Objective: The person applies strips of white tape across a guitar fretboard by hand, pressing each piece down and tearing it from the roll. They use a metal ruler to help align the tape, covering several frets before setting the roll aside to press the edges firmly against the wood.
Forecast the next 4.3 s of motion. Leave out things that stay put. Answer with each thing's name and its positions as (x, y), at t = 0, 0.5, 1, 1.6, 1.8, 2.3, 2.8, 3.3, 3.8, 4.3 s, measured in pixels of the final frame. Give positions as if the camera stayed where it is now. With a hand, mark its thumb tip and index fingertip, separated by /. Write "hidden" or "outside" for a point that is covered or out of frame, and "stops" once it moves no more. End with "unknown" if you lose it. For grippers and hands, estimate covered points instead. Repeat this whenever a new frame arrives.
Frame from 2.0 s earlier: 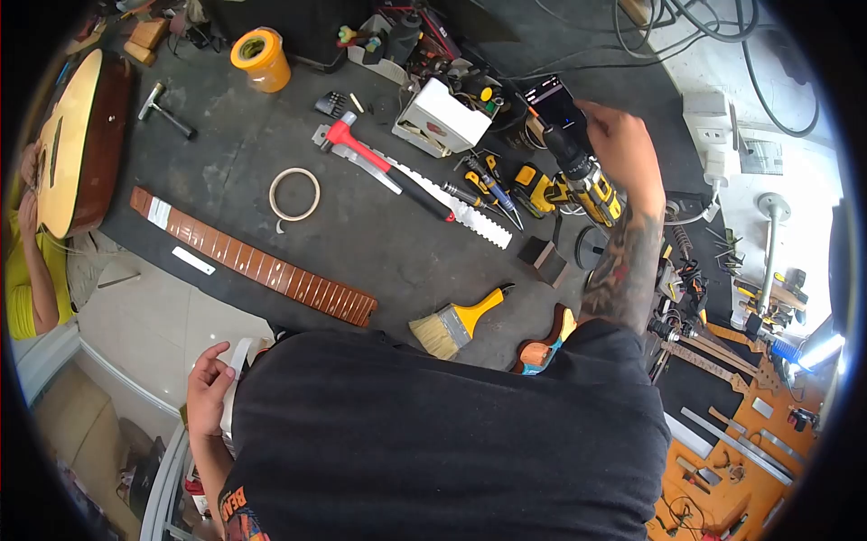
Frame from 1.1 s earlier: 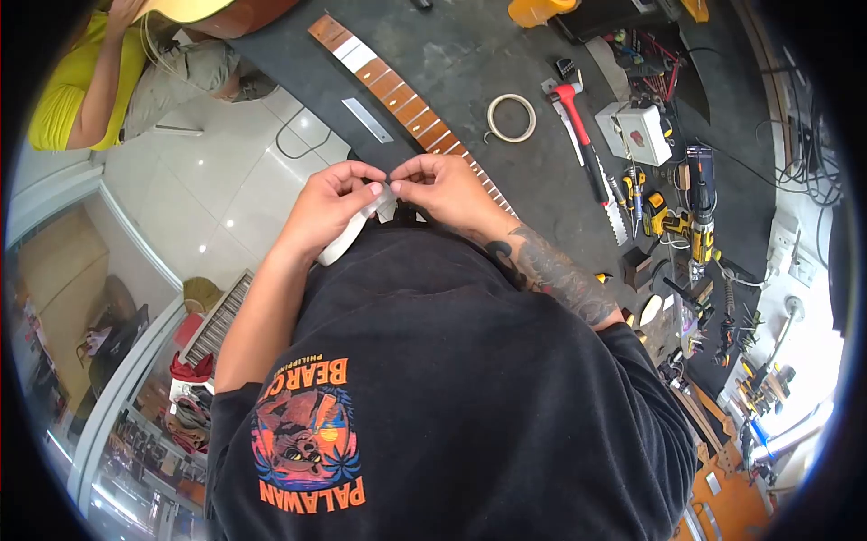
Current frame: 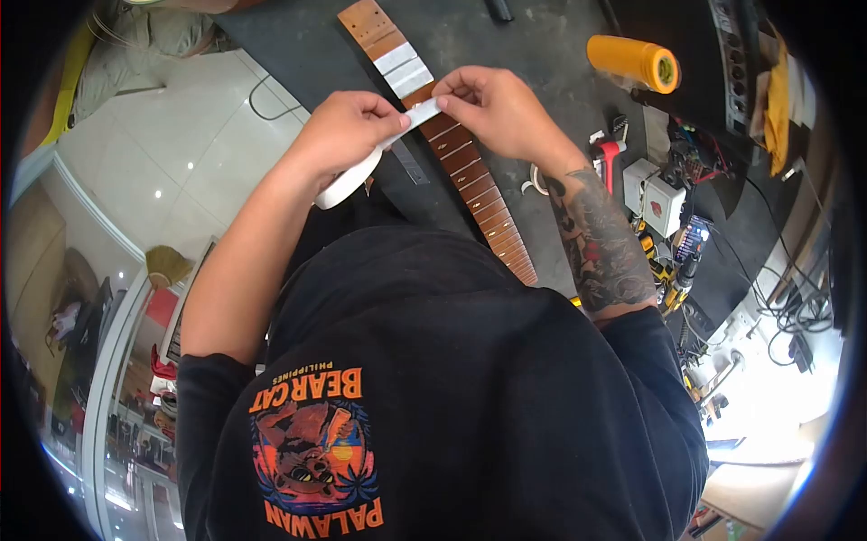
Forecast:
white masking tape roll: (349, 177) (362, 173) (363, 165) (364, 166) (364, 165) (361, 162) stops
left hand: (408, 120)/(398, 127) (403, 115)/(392, 125) (402, 111)/(388, 119) (401, 110)/(388, 119) (402, 109)/(388, 118) (403, 107)/(392, 117) stops
right hand: (442, 99)/(443, 94) (443, 85)/(445, 64) (437, 86)/(447, 68) unknown

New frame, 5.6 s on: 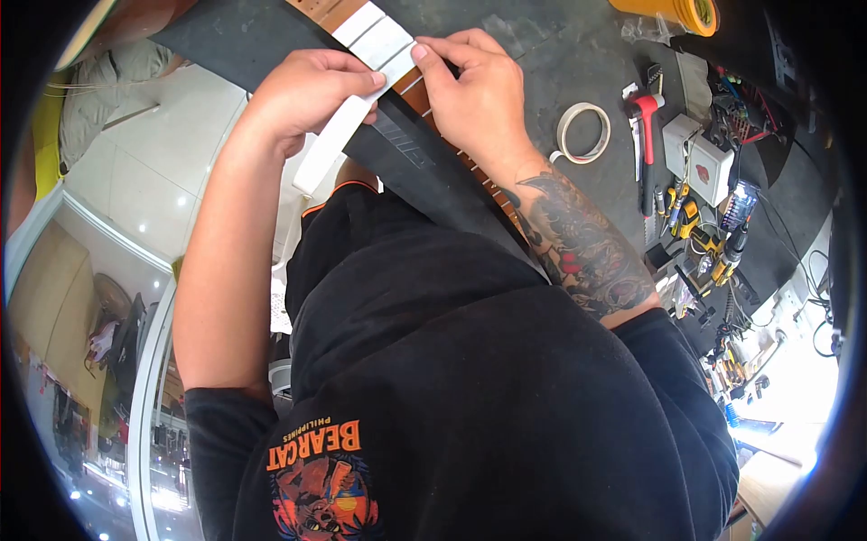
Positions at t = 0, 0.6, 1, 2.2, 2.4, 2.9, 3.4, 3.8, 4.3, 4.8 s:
white masking tape roll: (329, 146) (328, 144) (328, 138) (327, 146) (328, 151) (331, 149) (337, 149) (337, 154) (337, 152) (303, 185)
small metal ruler: (400, 139) (400, 139) (400, 139) (396, 135) (393, 131) (389, 134) (438, 171) (410, 116) (401, 111) (397, 138)
left hand: (384, 80)/(374, 86) (385, 81)/(375, 85) (386, 81)/(379, 81) (393, 104)/(386, 90) (386, 122)/(385, 87) (382, 139)/(379, 82) (377, 126)/(358, 84) (372, 128)/(374, 93) (375, 128)/(375, 100) (329, 176)/(338, 131)
right hand: (420, 50)/(416, 48) (421, 54)/(415, 51) (419, 57)/(413, 46) (406, 173)/(419, 151) (397, 164)/(409, 148) (401, 160)/(410, 154) (445, 212)/(453, 203) (433, 152)/(435, 132) (422, 142)/(419, 123) (421, 163)/(423, 148)

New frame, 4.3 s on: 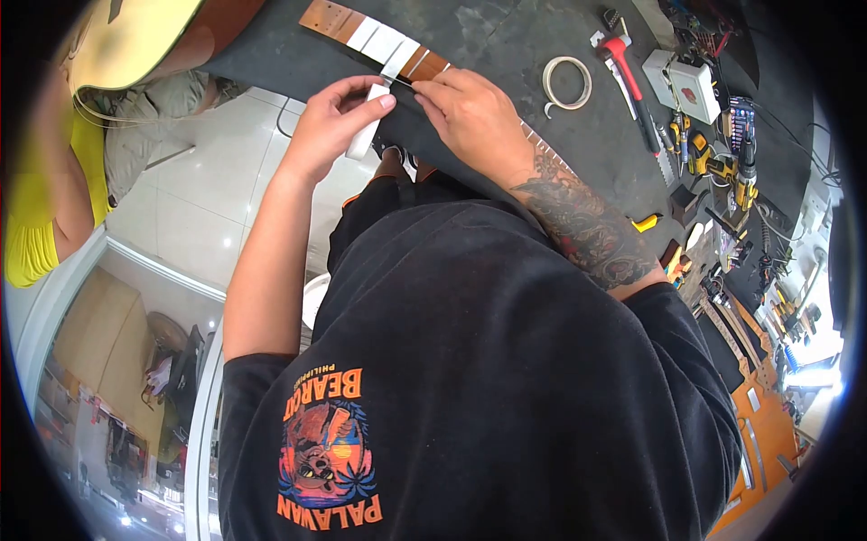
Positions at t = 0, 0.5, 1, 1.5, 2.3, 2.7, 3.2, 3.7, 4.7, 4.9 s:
white masking tape roll: (366, 122) (343, 147) (309, 198) (317, 217) (258, 190) (216, 165) (307, 154) (415, 184) (384, 126) (371, 138)
small metal ruler: (406, 84) (409, 106) (426, 120) stops
left hand: (390, 96)/(387, 83) (362, 133)/(364, 108) (311, 179)/(317, 156) (316, 197)/(321, 174) (257, 170)/(271, 144) (220, 146)/(240, 120) (322, 156)/(324, 72) (447, 219)/(417, 99) (397, 100)/(377, 107) (397, 88)/(381, 75)
right hand: (426, 102)/(421, 89) (430, 119)/(429, 109) (417, 54)/(426, 40) (392, 68)/(413, 41) (387, 73)/(417, 45) (394, 71)/(416, 46) (393, 85)/(427, 37) (436, 134)/(433, 129) (416, 41)/(420, 38) (415, 43)/(421, 40)

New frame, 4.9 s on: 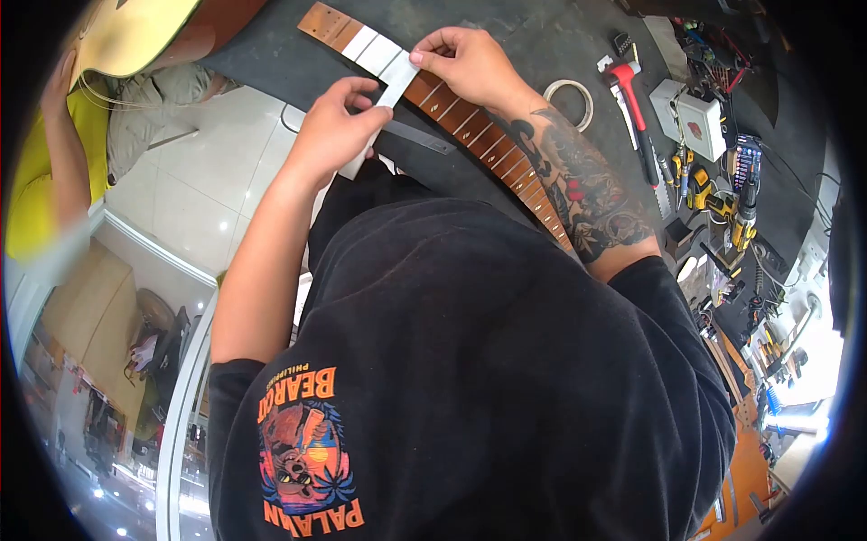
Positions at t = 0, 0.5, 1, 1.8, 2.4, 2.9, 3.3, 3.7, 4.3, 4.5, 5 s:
left hand: (387, 104)/(374, 87) (395, 90)/(394, 98) stops

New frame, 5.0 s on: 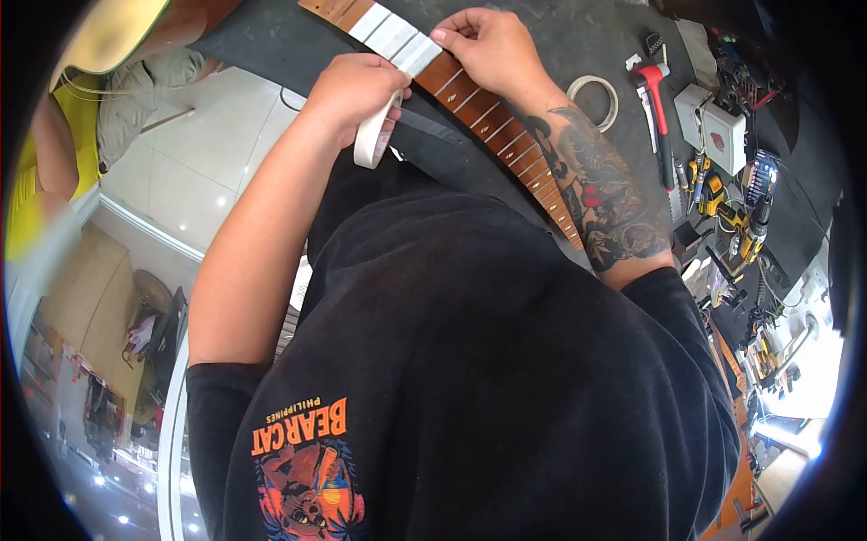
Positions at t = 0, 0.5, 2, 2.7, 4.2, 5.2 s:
small metal ruler: (431, 127) (431, 127) (431, 127) (431, 127) (413, 128) (411, 97)
left hand: (411, 77)/(406, 85) (408, 78)/(404, 85) (420, 90)/(412, 87) (412, 112)/(405, 87) (393, 96)/(398, 89) (391, 101)/(384, 86)
right hand: (439, 32)/(448, 34) (434, 36)/(445, 33) (406, 70)/(434, 50) (436, 74)/(459, 62) (434, 145)/(447, 143) (426, 117)/(426, 102)

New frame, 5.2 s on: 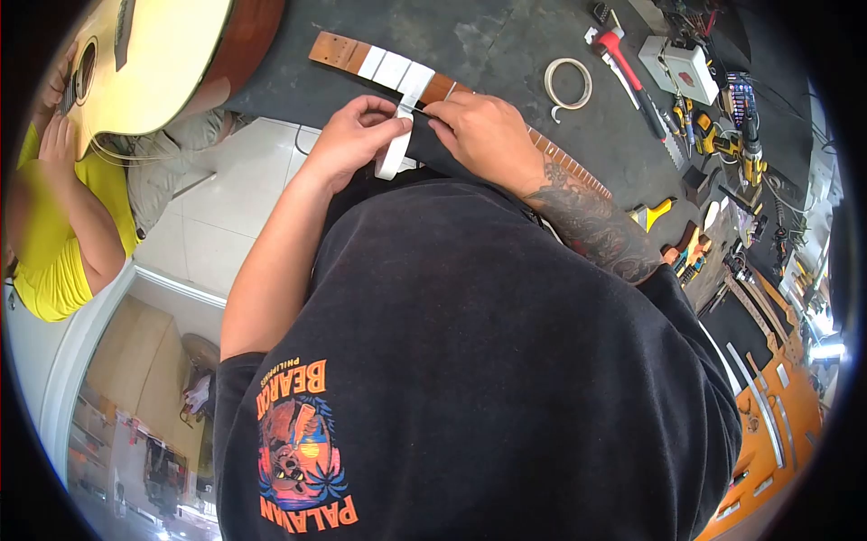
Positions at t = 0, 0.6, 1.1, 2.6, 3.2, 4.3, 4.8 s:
white masking tape roll: (394, 147) (392, 150) (365, 167) (361, 213) (299, 203) (389, 189) (422, 170)
small metal ruler: (420, 114) (410, 112) (437, 141) (458, 157) stops
left hand: (406, 120)/(396, 111) (403, 123)/(395, 113) (368, 142)/(363, 130) (349, 192)/(338, 177) (289, 192)/(284, 148) (411, 203)/(396, 116) (453, 161)/(428, 135)
right hand: (436, 125)/(432, 114) (427, 120)/(429, 117) (452, 148)/(455, 135) (402, 100)/(421, 62) (389, 120)/(420, 71) (417, 136)/(418, 133) (448, 91)/(450, 90)

